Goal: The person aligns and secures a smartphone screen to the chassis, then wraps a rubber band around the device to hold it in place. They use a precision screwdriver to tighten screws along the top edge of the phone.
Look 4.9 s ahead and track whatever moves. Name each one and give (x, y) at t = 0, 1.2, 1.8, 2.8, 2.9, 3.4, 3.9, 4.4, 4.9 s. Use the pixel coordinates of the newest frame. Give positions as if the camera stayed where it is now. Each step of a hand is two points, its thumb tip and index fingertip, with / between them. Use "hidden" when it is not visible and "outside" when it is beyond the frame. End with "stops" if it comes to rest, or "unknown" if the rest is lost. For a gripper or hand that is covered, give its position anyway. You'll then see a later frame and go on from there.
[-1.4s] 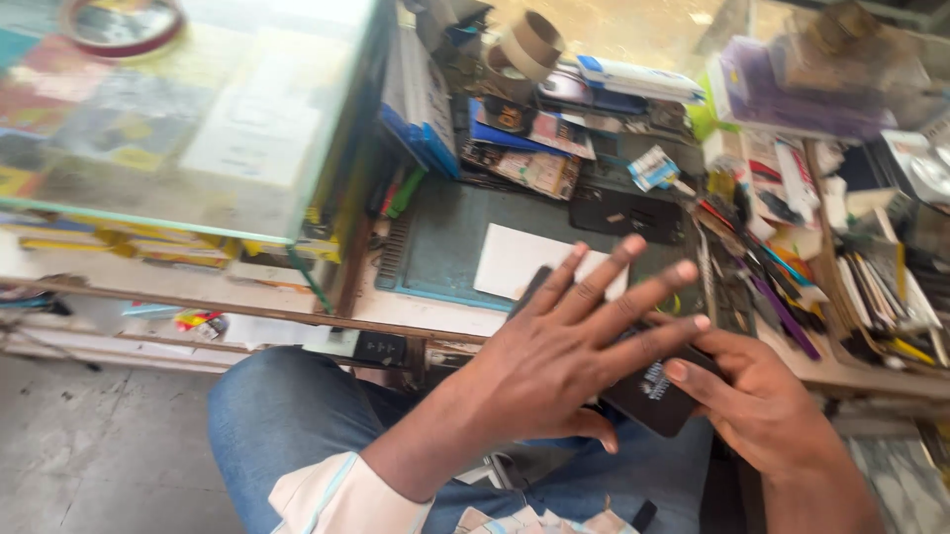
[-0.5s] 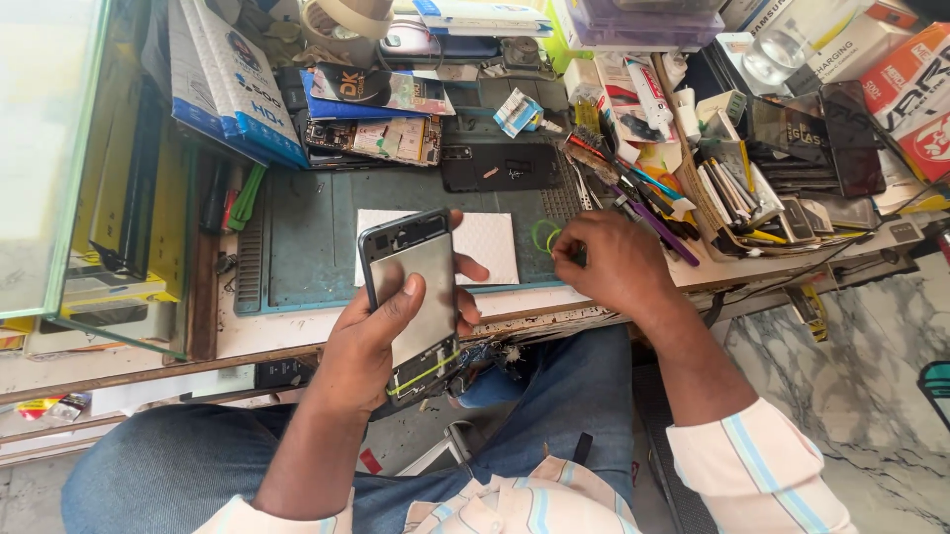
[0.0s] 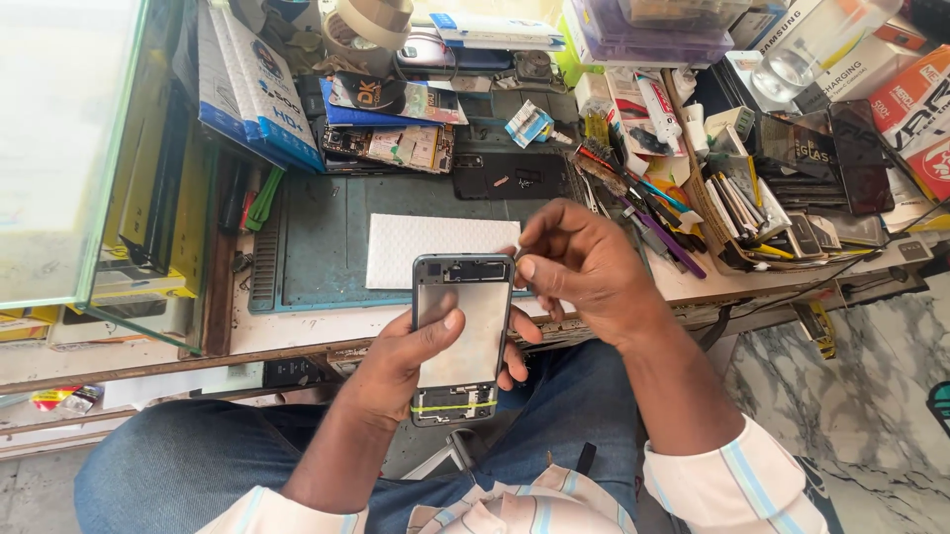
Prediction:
smartphone with open back: (460, 338) (438, 317) (529, 387) (471, 341) (461, 334) (510, 388) (472, 347) (481, 361) (496, 340)
yellow-green rubber band: hidden (500, 292) (551, 373) (548, 298) (544, 291) (512, 361) (481, 306) (491, 313) (505, 326)
left hand: (458, 313)/(508, 280) (448, 305)/(486, 269) (502, 424)/(529, 334) (484, 347)/(516, 318) (485, 349)/(509, 298) (493, 388)/(519, 303) (489, 343)/(519, 326) (494, 348)/(525, 350) (507, 356)/(496, 272)
right hand: (534, 269)/(537, 250) (605, 289)/(597, 301) (626, 445)/(537, 298) (737, 260)/(670, 284) (758, 260)/(646, 245) (545, 487)/(509, 384) (550, 319)/(557, 295) (547, 319)/(551, 278) (513, 341)/(515, 288)

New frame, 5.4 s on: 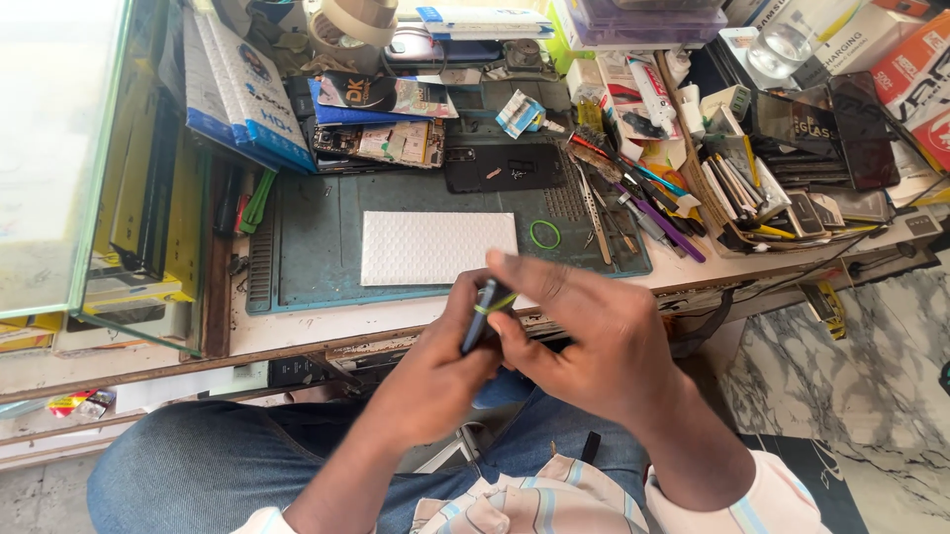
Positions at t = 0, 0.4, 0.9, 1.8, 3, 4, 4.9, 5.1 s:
smartphone with open back: (479, 317) (477, 353) (479, 355) (509, 338) (470, 311) (447, 294) (463, 304) (463, 302)
yellow-green rubber band: (496, 306) (485, 303) (488, 302) (525, 292) (476, 258) (452, 245) (497, 267) (495, 268)
green rubber band: (545, 234) (545, 234) (545, 234) (545, 234) (521, 276) (506, 300) (452, 323) (469, 317)
left hand: (502, 343)/(492, 273) (485, 336)/(526, 324) (491, 335)/(531, 329) (473, 330)/(560, 332) (473, 334)/(510, 323) (448, 314)/(484, 306) (468, 338)/(444, 297) (474, 333)/(458, 307)
right hand: (506, 317)/(504, 258) (540, 312)/(526, 256) (542, 307)/(528, 261) (547, 281)/(527, 262) (528, 287)/(526, 281) (639, 276)/(630, 307) (506, 392)/(499, 366) (533, 319)/(536, 301)

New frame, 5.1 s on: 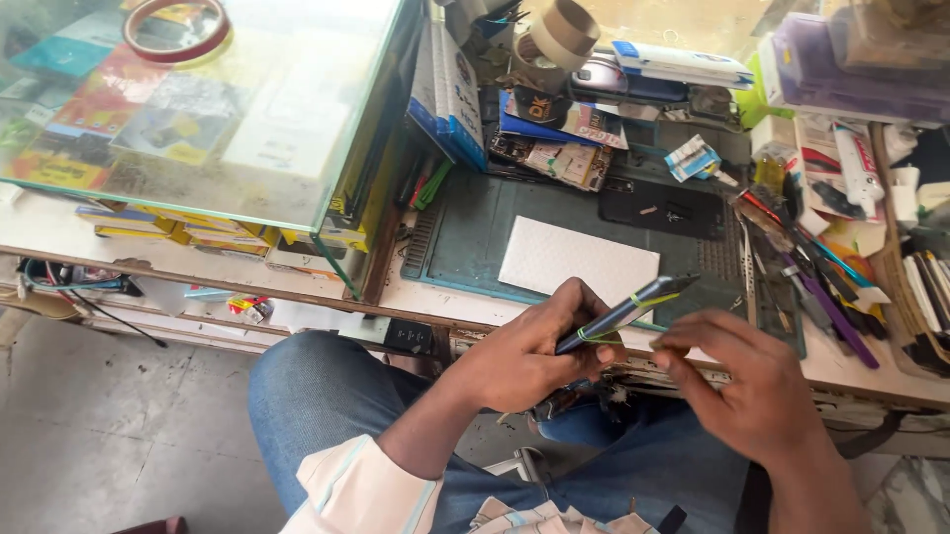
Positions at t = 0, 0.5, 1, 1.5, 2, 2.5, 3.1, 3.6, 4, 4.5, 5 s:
smartphone with open back: (609, 322) (607, 305) (631, 414) (623, 332) (597, 314) (595, 315) (598, 333) (616, 352) (605, 265) (596, 263) (594, 259)
yellow-green rubber band: (650, 300) (619, 288) (693, 429) (667, 317) (626, 267) (611, 264) (623, 288) (633, 287) (641, 286) stops
green rubber band: (601, 338) (692, 325) (639, 402) (609, 346) (599, 316) (612, 312) (629, 329) (657, 342) (619, 265) (612, 263) (608, 256)
left hand: (614, 353)/(599, 325) (607, 365)/(641, 301) (585, 432)/(637, 384) (595, 369)/(597, 307) (604, 340)/(627, 326) (595, 328)/(628, 344) (596, 344)/(619, 363) (586, 299)/(612, 332) (537, 284)/(510, 247) (535, 293)/(520, 237) (562, 306)/(552, 235)
right hand: (665, 361)/(672, 345) outside/(812, 331) (849, 481)/(690, 364) (612, 402)/(623, 388) (653, 341)/(672, 320) (647, 346)/(656, 330) (637, 365)/(671, 329) (646, 342)/(635, 300) (601, 311)/(629, 236) (596, 315)/(622, 229) (592, 305)/(617, 229)

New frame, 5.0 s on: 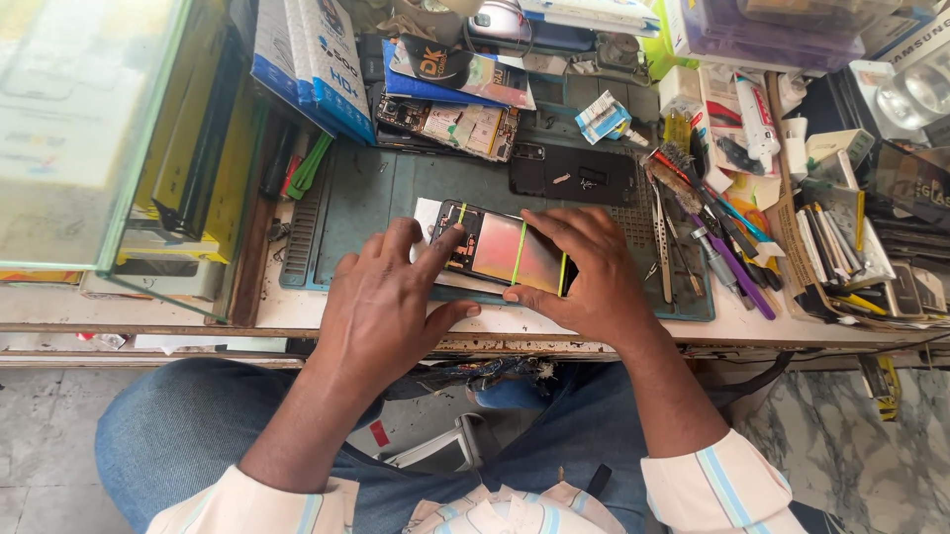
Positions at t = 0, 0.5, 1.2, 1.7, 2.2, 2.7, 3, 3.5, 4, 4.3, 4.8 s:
gray precision screwdriver: (721, 268) (721, 268) (721, 268) (721, 268) (721, 268) (721, 268) (721, 268) (721, 268) (717, 254) (712, 243) (625, 153)
left hand: (473, 310)/(455, 228) (470, 311)/(459, 226) (477, 307)/(461, 224) (464, 285)/(448, 226) stops
right hand: (508, 300)/(529, 211) (493, 298)/(491, 231) (492, 304)/(497, 233) (565, 191)/(567, 182) (563, 191)/(568, 184) (591, 185)/(590, 173) (644, 184)/(644, 169) (709, 228)/(711, 214) (717, 264)/(723, 242) (724, 253)/(740, 243) (639, 137)/(671, 88)

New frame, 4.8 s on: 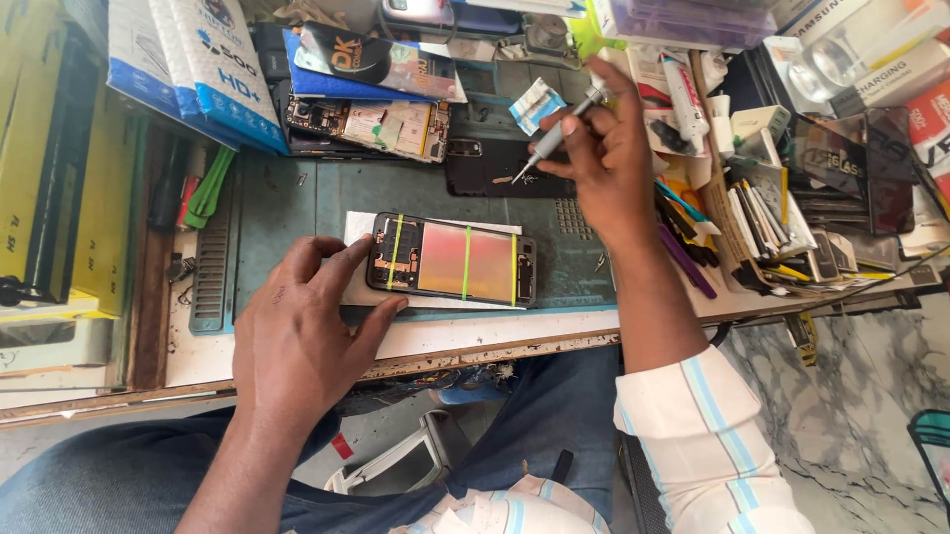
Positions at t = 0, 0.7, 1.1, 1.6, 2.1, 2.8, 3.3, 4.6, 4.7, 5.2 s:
smartphone with open back: (453, 261) (451, 263) (475, 258) (431, 274) (400, 283) (420, 283) stops
gray precision screwdriver: (558, 135) (550, 127) (497, 130) (408, 167) (361, 223) (378, 265) (382, 270) (384, 269) stops
left hand: (393, 303)/(363, 241) (396, 303)/(364, 244) (425, 286)/(387, 228) (375, 312)/(344, 256) (334, 328)/(304, 272) (362, 324)/(340, 285) (364, 324)/(343, 289) (370, 323)/(365, 313) (370, 323)/(365, 313) (355, 317)/(360, 304)
right hand: (570, 121)/(597, 66) (549, 124)/(579, 68) (515, 140)/(539, 72) (433, 170)/(428, 87) (382, 236)/(356, 151) (389, 274)/(367, 220) (394, 282)/(370, 233) (405, 274)/(394, 219) (404, 277)/(393, 222) (403, 268)/(395, 213)

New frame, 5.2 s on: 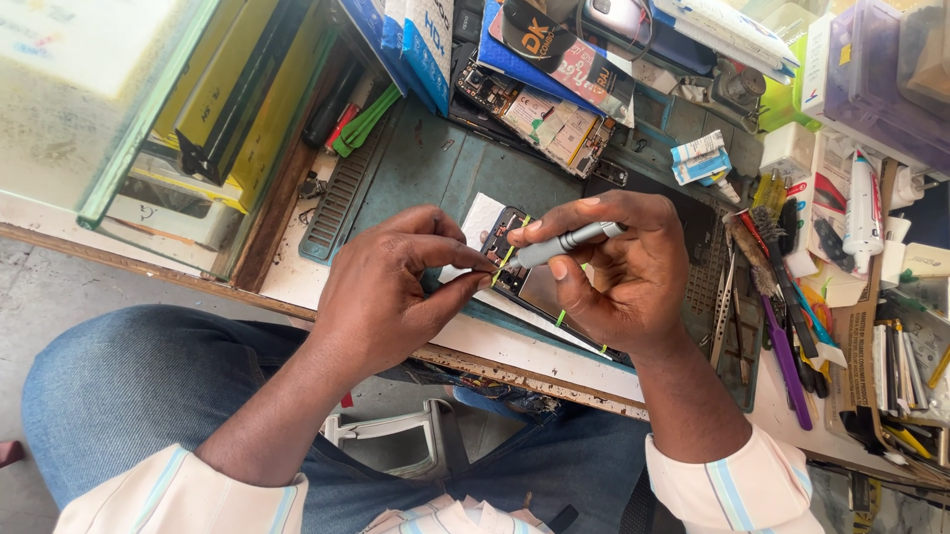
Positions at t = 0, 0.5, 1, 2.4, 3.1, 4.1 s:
gray precision screwdriver: (558, 246) (566, 234) (572, 232) (547, 260) (542, 248) (545, 246)
left hand: (477, 282)/(485, 272) (482, 274)/(488, 265) (478, 285)/(486, 250) (478, 288)/(471, 256) (479, 284)/(472, 250) (482, 283)/(475, 250)
right hand: (560, 259)/(587, 203) (563, 250)/(605, 188) (571, 242)/(612, 183) (518, 287)/(534, 222) (532, 273)/(534, 208) (528, 287)/(533, 207)

